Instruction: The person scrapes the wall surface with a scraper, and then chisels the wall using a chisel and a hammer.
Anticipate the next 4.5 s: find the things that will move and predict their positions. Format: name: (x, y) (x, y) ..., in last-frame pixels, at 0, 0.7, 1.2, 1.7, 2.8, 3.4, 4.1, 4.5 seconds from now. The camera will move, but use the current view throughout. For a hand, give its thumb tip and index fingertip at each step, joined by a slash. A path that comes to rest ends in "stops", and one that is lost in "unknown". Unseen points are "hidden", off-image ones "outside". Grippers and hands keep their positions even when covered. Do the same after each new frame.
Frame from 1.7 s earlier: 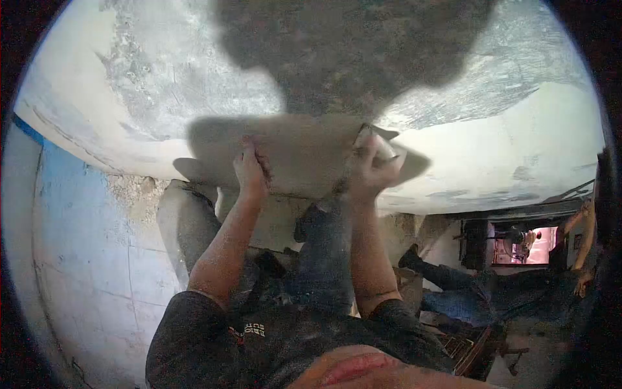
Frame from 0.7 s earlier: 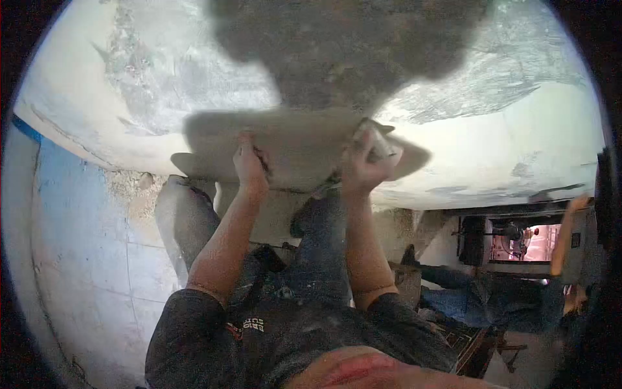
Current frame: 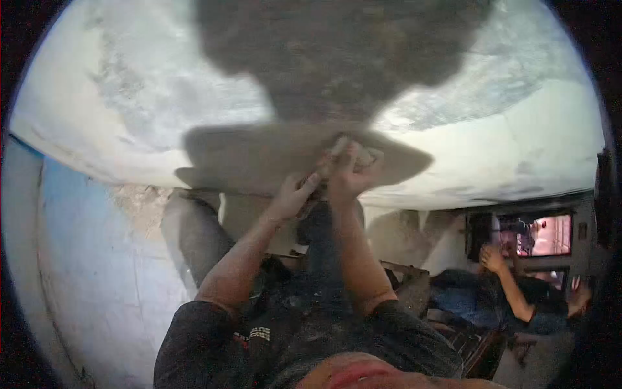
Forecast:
wide-bladed metal scraper: (336, 161) (349, 165) (338, 164) (336, 172) (375, 166) (364, 169) (343, 170) (335, 167)
left hand: (312, 176)/(310, 181) (341, 179)/(335, 185) (326, 168)/(319, 175) (312, 155)/(316, 167) (304, 153)/(306, 170) (303, 158)/(305, 173) (331, 195)/(325, 196) (325, 183)/(321, 180)
right hand: (347, 145)/(350, 147) (353, 148)/(368, 145) (348, 147)/(366, 151) (346, 153)/(352, 153) (391, 146)/(401, 154) (362, 148)/(383, 145) (353, 150)/(364, 151) (351, 145)/(362, 146)

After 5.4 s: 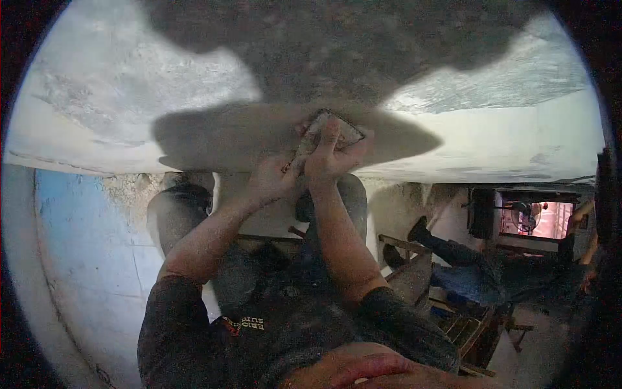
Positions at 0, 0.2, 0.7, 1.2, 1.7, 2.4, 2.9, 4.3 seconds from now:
wide-bladed metal scraper: (314, 143) (318, 130) (318, 145) (315, 136) (311, 137) (316, 142) (314, 135) (315, 133)
left hand: (304, 156)/(297, 163) (307, 150)/(298, 157) (304, 159)/(299, 168) (309, 152)/(296, 166) (302, 153)/(291, 172) (307, 148)/(307, 154) (303, 139)/(304, 148) (307, 135)/(309, 145)

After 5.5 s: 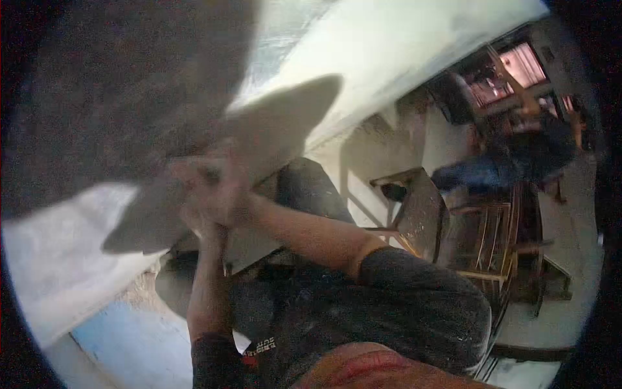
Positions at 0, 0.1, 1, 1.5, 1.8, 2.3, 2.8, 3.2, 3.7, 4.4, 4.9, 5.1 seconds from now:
wide-bladed metal scraper: (202, 169) (173, 173) (236, 172) (235, 171) (237, 175) (231, 172) (231, 167) (220, 166) (213, 170) (209, 164) (220, 159) (221, 157)
left hand: (221, 196)/(204, 186) (217, 196)/(197, 186) (232, 177)/(224, 194) (238, 180)/(227, 186) (239, 187)/(227, 187) (237, 182)/(228, 181) (237, 180)/(236, 189) (229, 186)/(242, 191) (216, 189)/(224, 200) (212, 182)/(221, 187) (223, 180)/(229, 197) (225, 181)/(230, 196)
right hand: (190, 176)/(189, 161) (168, 189)/(167, 164) (271, 174)/(281, 158) (271, 172)/(276, 161) (272, 172)/(277, 159) (273, 169)/(277, 158) (231, 156)/(238, 144) (206, 145)/(217, 136) (199, 150)/(210, 140) (191, 149)/(209, 139) (207, 136)/(218, 130) (211, 136)/(217, 135)

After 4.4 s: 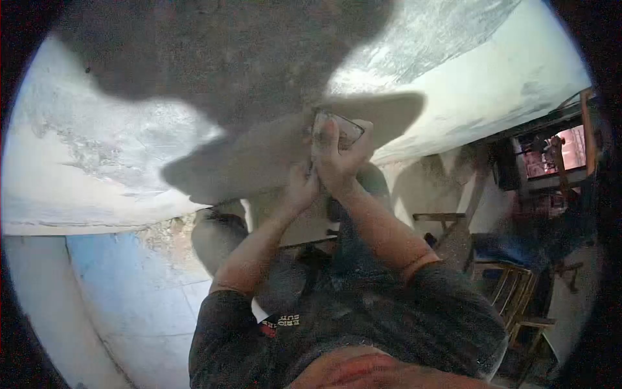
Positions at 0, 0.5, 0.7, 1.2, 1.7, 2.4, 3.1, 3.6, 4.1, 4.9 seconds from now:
left hand: (319, 159)/(320, 166) (331, 161)/(325, 177) (331, 162)/(324, 177) (321, 160)/(318, 170) (325, 161)/(320, 170) (330, 161)/(330, 162) (330, 159)/(329, 168) (330, 158)/(328, 178) stops
right hand: (327, 124)/(341, 123) (343, 120)/(350, 119) (342, 121)/(345, 122) (334, 122)/(345, 118) stops

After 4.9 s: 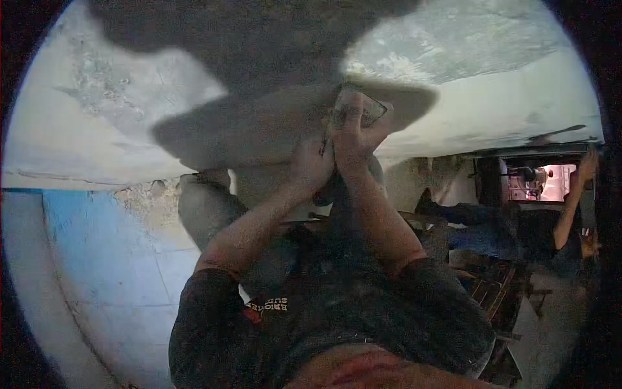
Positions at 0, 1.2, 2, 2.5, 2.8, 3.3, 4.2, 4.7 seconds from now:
wide-bladed metal scraper: (345, 118) (343, 123) (344, 130) (357, 126) (349, 124) (348, 127) (315, 166) (318, 231)
left hand: (333, 135)/(331, 155) (331, 133)/(325, 150) (336, 141)/(328, 159) (350, 144)/(343, 163) (342, 143)/(339, 161) (341, 146)/(337, 165) (324, 187)/(315, 183) (341, 245)/(335, 245)
right hand: (355, 99)/(357, 100) (356, 98)/(364, 98) (362, 114)/(367, 112) (372, 103)/(376, 103) (363, 101)/(368, 100) (358, 105)/(360, 106) (350, 179)/(353, 169) (301, 231)/(295, 224)

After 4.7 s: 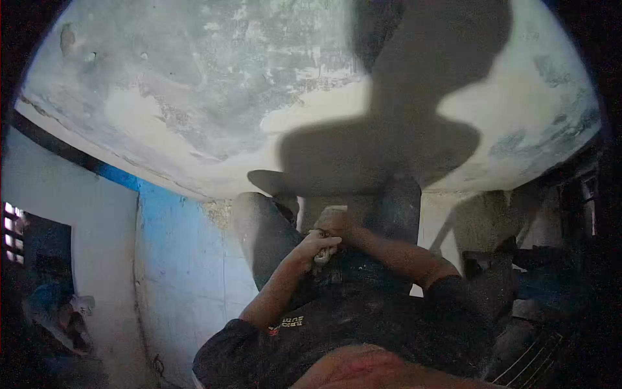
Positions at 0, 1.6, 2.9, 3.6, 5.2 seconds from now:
wide-bladed metal scraper: (328, 230) (255, 141) (259, 135) (264, 126) (260, 143)
left hand: (338, 239)/(335, 240) (257, 126)/(248, 140) (240, 118)/(233, 142) (230, 120)/(236, 133) (217, 141)/(223, 155)
right hand: (321, 233)/(315, 225) (293, 99)/(294, 98) (249, 127)/(260, 119) (262, 114)/(272, 117) (253, 131)/(265, 124)

